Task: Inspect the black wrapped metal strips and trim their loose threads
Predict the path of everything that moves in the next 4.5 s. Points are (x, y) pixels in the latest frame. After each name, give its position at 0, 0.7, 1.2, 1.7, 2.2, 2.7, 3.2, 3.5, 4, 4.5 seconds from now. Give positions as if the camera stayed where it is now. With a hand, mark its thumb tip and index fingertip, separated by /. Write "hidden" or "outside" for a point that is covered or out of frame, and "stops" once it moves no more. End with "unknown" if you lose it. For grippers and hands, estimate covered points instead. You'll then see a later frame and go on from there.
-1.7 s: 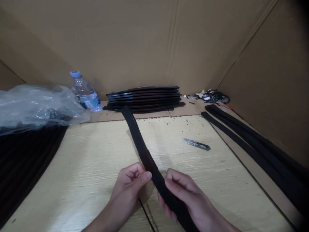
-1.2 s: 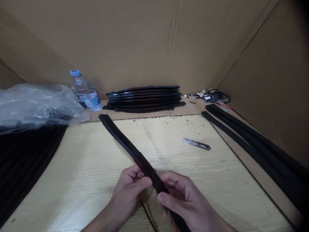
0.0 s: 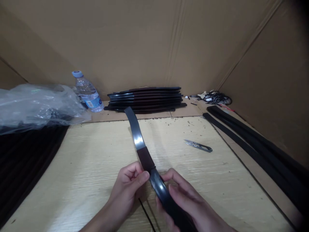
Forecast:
black metal strip with brown wrapping: (152, 171) (152, 173) (147, 174) (153, 169) (149, 173) (149, 172) (153, 171) (151, 169) (152, 172) (147, 175)
left hand: (148, 173)/(141, 184) (150, 174)/(145, 183) (148, 174)/(144, 182) (147, 170)/(139, 184) (149, 178)/(143, 185) (150, 176)/(147, 184) (152, 180)/(145, 189) (150, 173)/(141, 184) (152, 179)/(146, 189) (153, 185)/(152, 183)
right hand: (167, 184)/(162, 186) (163, 199)/(162, 186) (162, 204)/(156, 186) (163, 190)/(165, 189) (158, 209)/(155, 194) (165, 186)/(164, 190) (159, 210)/(164, 193) (165, 189)/(162, 186) (157, 211)/(160, 193) (160, 207)/(156, 188)

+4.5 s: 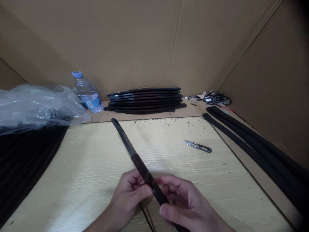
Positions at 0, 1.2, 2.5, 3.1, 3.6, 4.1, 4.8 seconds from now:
black metal strip with brown wrapping: (147, 177) (156, 176) (152, 173) (152, 173) (154, 177) (153, 178) (151, 174)
left hand: (153, 186)/(153, 185) (154, 180)/(154, 195) (152, 176)/(150, 190) (152, 178)/(145, 191) (153, 179)/(150, 192) (153, 187)/(150, 194) (154, 181)/(152, 190)
right hand: (160, 209)/(156, 190) (168, 175)/(165, 199) (167, 185)/(163, 191) (165, 190)/(166, 195) (165, 193)/(163, 194) (160, 228)/(166, 202) (157, 216)/(157, 200)

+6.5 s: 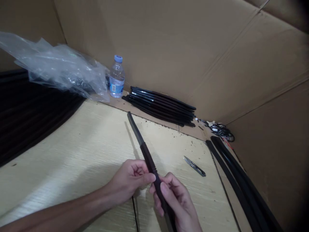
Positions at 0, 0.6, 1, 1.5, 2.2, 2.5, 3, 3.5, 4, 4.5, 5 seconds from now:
black metal strip with brown wrapping: (153, 170) (158, 172) (159, 174) (152, 170) (158, 174) (158, 172) (154, 173) (156, 173) (154, 170) (152, 171) (155, 167)
thin dark wrapping cord: (135, 213) (135, 214) (137, 219) (136, 214) (137, 221) (137, 215) (137, 216) (137, 214) (137, 213) (136, 213) (135, 211)
left hand: (156, 178)/(150, 182) (159, 183)/(156, 188) (159, 183)/(154, 190) (158, 180)/(154, 177) (160, 182)/(155, 193) (154, 168)/(148, 184) (160, 192)/(159, 184) (156, 179)/(144, 183) (156, 177)/(145, 180) (157, 179)/(149, 180) (155, 171)/(146, 177)
right hand: (162, 183)/(160, 186) (164, 179)/(163, 191) (164, 176)/(158, 198) (158, 187)/(154, 180) (164, 175)/(159, 199) (169, 175)/(164, 191) (151, 201)/(157, 197) (164, 181)/(162, 193) (155, 190)/(154, 188) (160, 186)/(153, 180) (166, 183)/(162, 182)

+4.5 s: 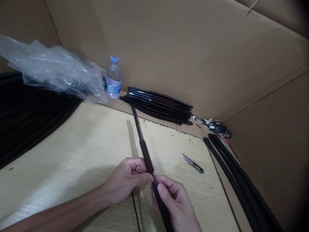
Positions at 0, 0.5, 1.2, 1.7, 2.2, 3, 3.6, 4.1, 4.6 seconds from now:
black metal strip with brown wrapping: (151, 169) (154, 166) (149, 167) (154, 165) (153, 166) (154, 165) (150, 168) (158, 168) (152, 167)
left hand: (155, 177)/(147, 179) (154, 170)/(144, 176) (154, 174)/(143, 176) (153, 169)/(142, 176) (154, 172)/(146, 179) (154, 171)/(148, 176) (155, 178)/(149, 179) stops
right hand: (158, 184)/(152, 179) (164, 180)/(160, 180) (159, 185)/(154, 173) (162, 182)/(157, 178) (160, 182)/(158, 183) (159, 189)/(157, 178) (162, 183)/(156, 181) (157, 189)/(158, 185) (152, 191)/(154, 177)

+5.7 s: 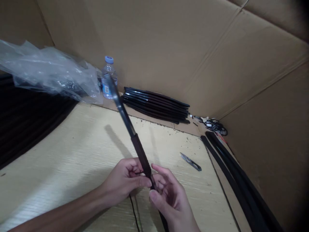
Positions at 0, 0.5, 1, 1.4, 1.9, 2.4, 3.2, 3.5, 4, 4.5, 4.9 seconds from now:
black metal strip with brown wrapping: (145, 164) (148, 168) (154, 168) (148, 165) (146, 170) (154, 168) (151, 168) stops
thin dark wrapping cord: (134, 213) (136, 213) (137, 213) (137, 213) (137, 213) (138, 214) (139, 215) (139, 216) stops
left hand: (154, 182)/(149, 178) (154, 180)/(152, 182) (152, 179)/(143, 186) (153, 180)/(147, 182) (154, 187)/(156, 182) (153, 180)/(143, 186) (156, 182)/(153, 189) (157, 183)/(152, 189) (159, 183)/(156, 189) (156, 179)/(152, 189) (153, 176)/(149, 184)
right hand: (153, 189)/(154, 168) (160, 181)/(155, 185) (154, 187)/(158, 185) (148, 194)/(152, 172) (156, 187)/(154, 182) (152, 188)/(159, 187) (159, 178)/(162, 187) (160, 173)/(156, 186) (160, 173)/(160, 190) (159, 173)/(155, 195) (162, 171)/(160, 189)

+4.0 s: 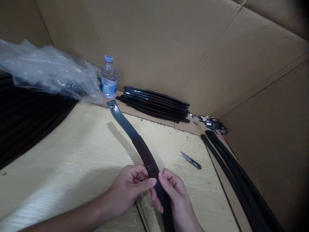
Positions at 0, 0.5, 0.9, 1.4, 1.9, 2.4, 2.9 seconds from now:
black metal strip with brown wrapping: (152, 168) (152, 168) (152, 167) (149, 169) (153, 169) (153, 169) (154, 181)
thin dark wrapping cord: (141, 216) (141, 216) (142, 215) (143, 214) (144, 215) (144, 214) outside
left hand: (159, 181)/(156, 187) (156, 177)/(152, 187) (153, 174)/(149, 182) (156, 184)/(159, 175) (157, 187)/(158, 186) (156, 178)/(154, 188) (159, 178)/(159, 186)
right hand: (160, 172)/(161, 188) (159, 171)/(156, 193) (162, 169)/(160, 187) (150, 192)/(156, 185) (150, 193)/(160, 194) (159, 171)/(156, 186) (159, 172)/(153, 187)

